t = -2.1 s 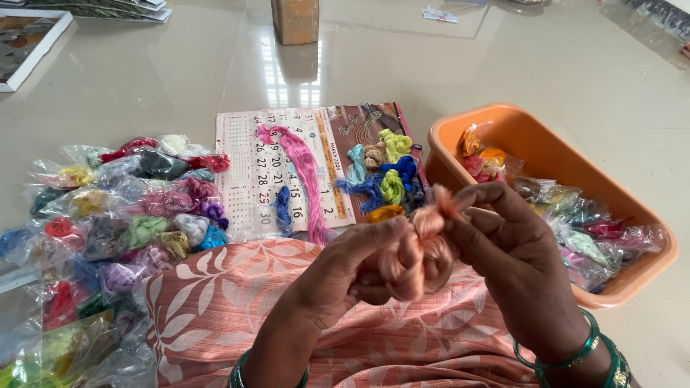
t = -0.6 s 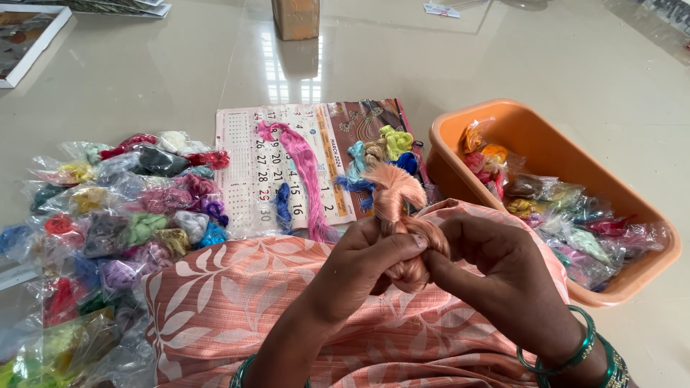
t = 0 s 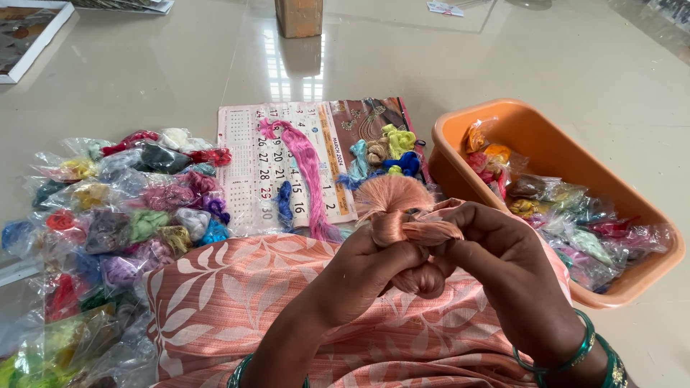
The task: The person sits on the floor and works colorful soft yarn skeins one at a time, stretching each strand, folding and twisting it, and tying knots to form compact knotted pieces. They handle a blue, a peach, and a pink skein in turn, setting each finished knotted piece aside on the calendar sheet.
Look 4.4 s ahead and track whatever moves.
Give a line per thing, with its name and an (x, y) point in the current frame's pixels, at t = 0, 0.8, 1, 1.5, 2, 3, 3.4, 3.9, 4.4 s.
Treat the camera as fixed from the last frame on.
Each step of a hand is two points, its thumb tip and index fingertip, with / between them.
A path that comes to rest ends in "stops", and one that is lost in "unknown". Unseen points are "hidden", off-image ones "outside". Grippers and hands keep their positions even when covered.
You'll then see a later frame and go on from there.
peach yarn skein: (405, 228) (398, 221) (397, 220) (421, 218) (445, 221) (453, 231) (439, 254) (459, 253) (439, 248)
left hand: (415, 254)/(448, 244) (410, 233)/(429, 245) (408, 231)/(427, 236) (418, 233)/(414, 205) (432, 246)/(422, 212) (422, 229)/(448, 235) (424, 226)/(452, 245) (348, 213)/(346, 217) (414, 252)/(434, 235)
right hand: (452, 241)/(432, 230) (445, 250)/(424, 236) (445, 250)/(431, 230) (440, 246)/(433, 233) (444, 248)/(448, 246) (466, 242)/(459, 208) (446, 238)/(432, 214) (474, 246)/(461, 219) (459, 286)/(442, 221)

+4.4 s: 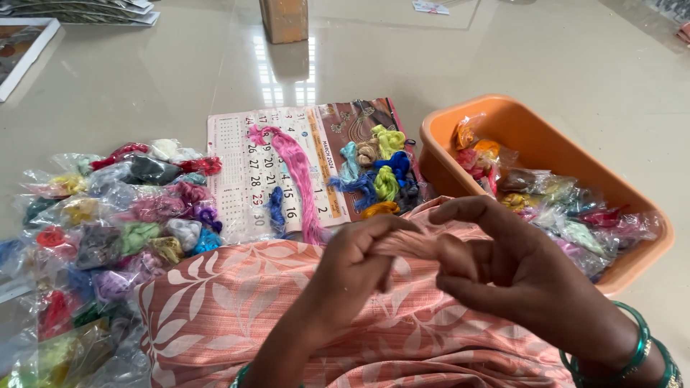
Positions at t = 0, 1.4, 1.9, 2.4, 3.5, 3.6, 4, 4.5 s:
peach yarn skein: (431, 250) (396, 245) (417, 286) (419, 278) (436, 306) (431, 296) (433, 302) (426, 287)
left hand: (407, 254)/(428, 237) (344, 215)/(353, 235) (424, 276)/(422, 305) (433, 320)/(459, 269) (424, 293)/(419, 300) (419, 282)/(464, 277) (423, 287)/(387, 315) (424, 269)/(429, 306)
right hand: (452, 287)/(434, 222) (448, 291)/(441, 275) (452, 300)/(435, 269) (436, 294)/(414, 257) (471, 276)/(455, 247) (463, 267)/(445, 240) (471, 284)/(431, 228) (436, 319)/(417, 224)

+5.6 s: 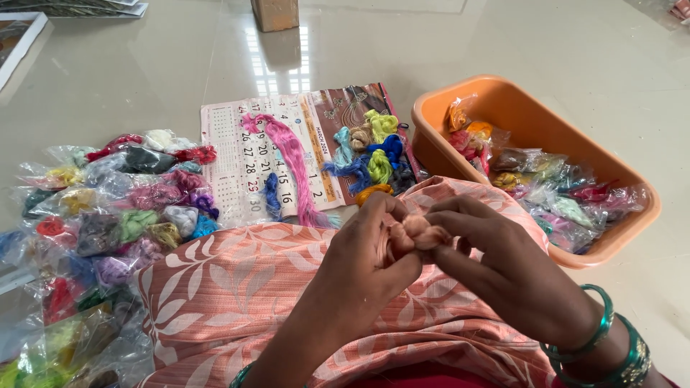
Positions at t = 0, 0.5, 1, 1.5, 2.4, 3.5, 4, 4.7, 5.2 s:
peach yarn skein: (414, 236) (428, 230) (419, 242) (420, 225) (404, 226) (392, 181) (350, 138) (358, 142) (366, 157)
left hand: (421, 256)/(407, 230) (434, 248)/(421, 218) (416, 230)/(429, 234) (405, 211)/(417, 219) (408, 211)/(406, 218) (400, 179)/(397, 176) (347, 141)/(362, 155) (361, 138)/(348, 126) (344, 142)/(360, 153)
right hand: (433, 254)/(416, 231) (447, 235)/(425, 231) (434, 231)/(415, 220) (445, 230)/(430, 233) (431, 228)/(425, 214) (421, 172)/(414, 158) (374, 131)/(359, 107) (376, 136)/(362, 146) (376, 132)/(357, 139)

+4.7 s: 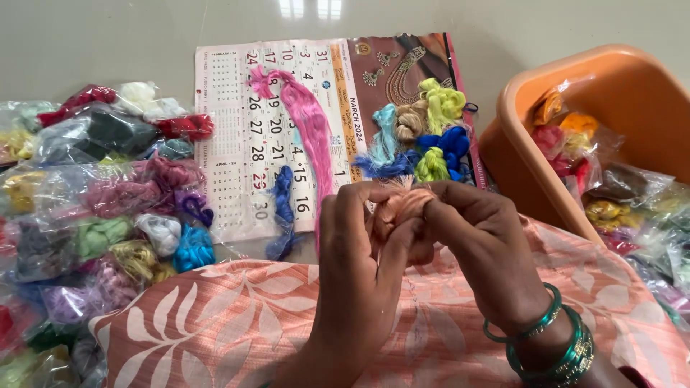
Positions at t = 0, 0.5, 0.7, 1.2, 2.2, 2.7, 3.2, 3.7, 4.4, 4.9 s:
peach yarn skein: (401, 216) (418, 254) (420, 243) (412, 233) (374, 276) (330, 271) (347, 267) (398, 267) (388, 249) (443, 145)
left hand: (408, 221)/(390, 197) (379, 201)/(399, 217) (387, 206)/(391, 210) (406, 222)/(389, 212) (377, 204)/(403, 214) (386, 200)/(391, 210) (366, 202)/(378, 205) (387, 208)/(405, 221) (410, 230)/(399, 209) (323, 195)/(309, 170)
right hand: (428, 204)/(405, 211) (431, 203)/(400, 207) (425, 197)/(399, 200) (417, 204)/(415, 197) (415, 200)/(411, 188) (405, 228)/(406, 210) (401, 226)/(399, 206) (428, 204)/(421, 194) (423, 205)/(417, 197) (469, 116)/(466, 118)

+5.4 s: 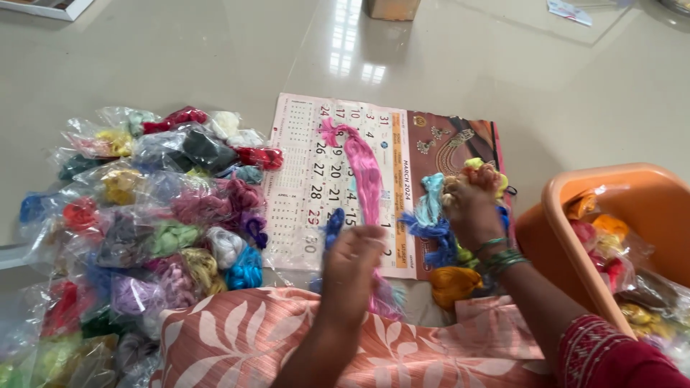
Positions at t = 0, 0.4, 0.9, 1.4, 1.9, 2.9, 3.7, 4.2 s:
pink yarn skein: (368, 189) (362, 189) (364, 216) (360, 183) (290, 268) (344, 351) outside (502, 247)
left hand: (373, 239)/(375, 231) (412, 263)/(414, 261) (421, 273)/(428, 274) (393, 264)/(401, 266) (387, 243)/(381, 213) (384, 257)/(385, 216) (442, 349)/(402, 192) (382, 244)/(387, 237)
right hand: (447, 202)/(446, 191) (374, 248)/(368, 233) (359, 199)/(358, 185) (398, 135)/(386, 131) (388, 258)/(360, 240) (463, 244)/(450, 199) (530, 199)/(515, 173) outside

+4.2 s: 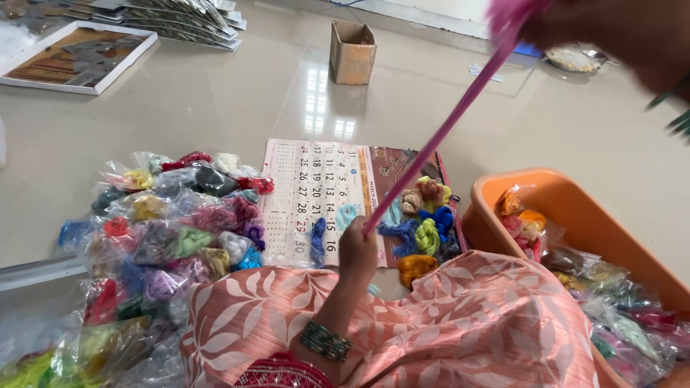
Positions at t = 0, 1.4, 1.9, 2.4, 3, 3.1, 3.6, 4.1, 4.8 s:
pink yarn skein: (431, 145) (413, 212) (456, 150) (435, 218) (380, 198) (390, 213) (388, 210) (399, 209) (400, 211)
left hand: (370, 225)/(374, 220) (437, 206)/(432, 193) (378, 244)/(363, 225) (458, 230)/(446, 235) (353, 182)/(366, 191) (379, 188)/(397, 199) (375, 178)/(408, 200) (402, 196)/(414, 208) (388, 203)/(395, 200)
right hand: (514, 46)/(504, 34) (432, 207)/(405, 194) (506, 134)/(488, 121) (451, 202)/(428, 194) (457, 273)/(448, 263) (435, 299)/(422, 284) (414, 208)/(402, 193) (410, 203)/(399, 214) (419, 196)/(405, 175)

